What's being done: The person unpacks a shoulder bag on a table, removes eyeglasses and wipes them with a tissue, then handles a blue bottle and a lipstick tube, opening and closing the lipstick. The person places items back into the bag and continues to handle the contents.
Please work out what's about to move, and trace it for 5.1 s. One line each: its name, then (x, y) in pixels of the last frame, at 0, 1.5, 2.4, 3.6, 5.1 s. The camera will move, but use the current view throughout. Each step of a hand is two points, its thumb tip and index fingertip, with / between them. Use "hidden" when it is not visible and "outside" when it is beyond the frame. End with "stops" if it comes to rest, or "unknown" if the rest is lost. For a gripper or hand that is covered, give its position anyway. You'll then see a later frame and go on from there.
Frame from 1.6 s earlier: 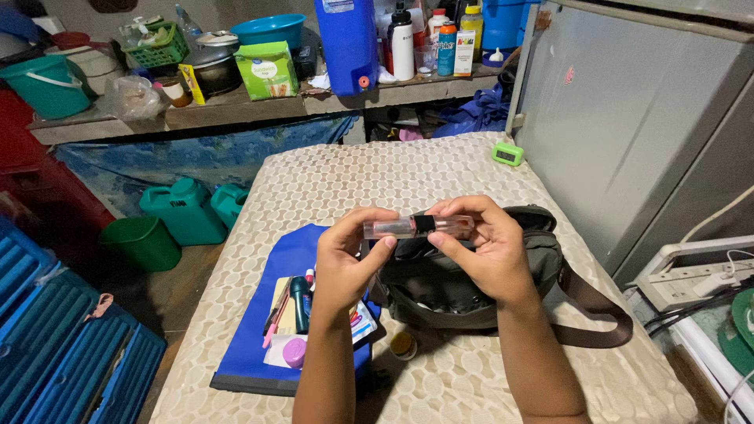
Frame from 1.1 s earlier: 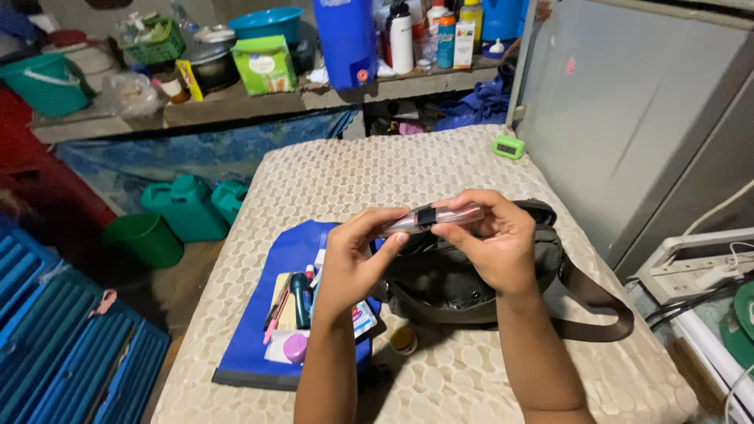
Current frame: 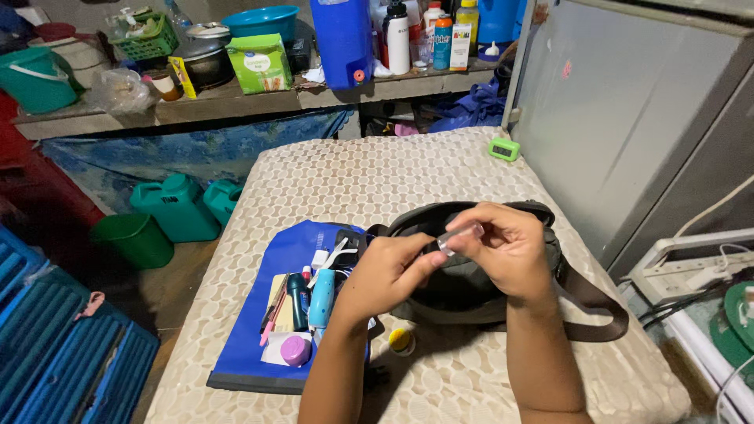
clear lipstick tube with black band: (441, 245) (429, 243) (423, 240) (418, 246) (412, 248)
left hand: (443, 258)/(431, 264) (423, 248)/(414, 270) (417, 243)/(411, 266) (422, 257)/(422, 258) (398, 241)/(422, 241)
right hand: (453, 244)/(454, 229) (448, 235)/(452, 208) (444, 234)/(441, 205) (452, 247)/(448, 213) (432, 244)/(428, 210)

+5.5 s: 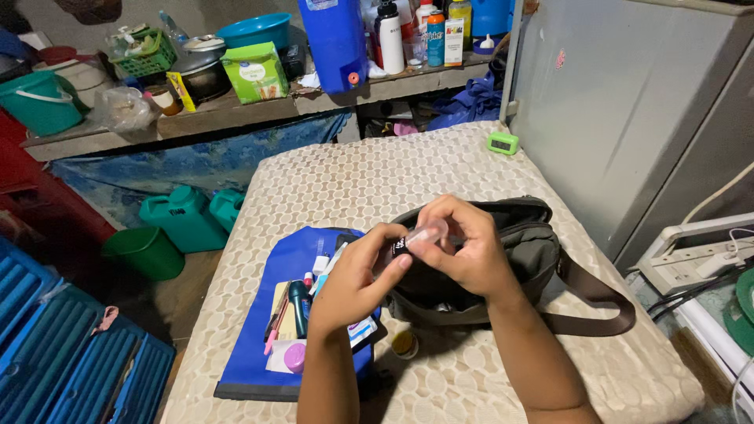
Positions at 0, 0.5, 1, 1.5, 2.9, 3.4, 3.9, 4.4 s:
clear lipstick tube with black band: (403, 245) (399, 238) (397, 237) (405, 242) (418, 245) (412, 238) (378, 249) (391, 242)
left hand: (408, 262)/(405, 243) (408, 253)/(391, 225) (396, 251)/(390, 230) (414, 261)/(397, 224) (424, 279)/(410, 224) (390, 257)/(382, 222) (360, 225)/(363, 178) (377, 241)/(375, 185)
right hand: (415, 247)/(428, 227) (419, 241)/(429, 220) (420, 243)/(425, 218) (427, 247)/(424, 219) (436, 238)/(435, 212) (449, 238)/(465, 211) (371, 315)/(390, 287) (383, 304)/(399, 284)

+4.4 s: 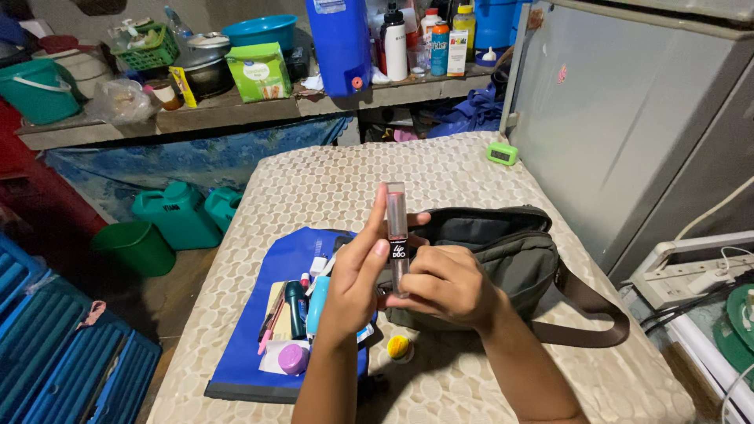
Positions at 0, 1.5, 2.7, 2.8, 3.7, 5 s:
clear lipstick tube with black band: (398, 244) (402, 231) (404, 259) (402, 253) (400, 258) (418, 263)
left hand: (385, 242)/(384, 186) (391, 244)/(382, 194) (381, 260)/(390, 247) (388, 268)/(384, 229) (393, 262)/(392, 252) (416, 284)/(406, 251)
right hand: (387, 306)/(404, 285) (415, 277)/(417, 281) (442, 272)/(445, 261) (441, 260)/(449, 243) (439, 256)/(446, 226) (446, 252)/(461, 252)

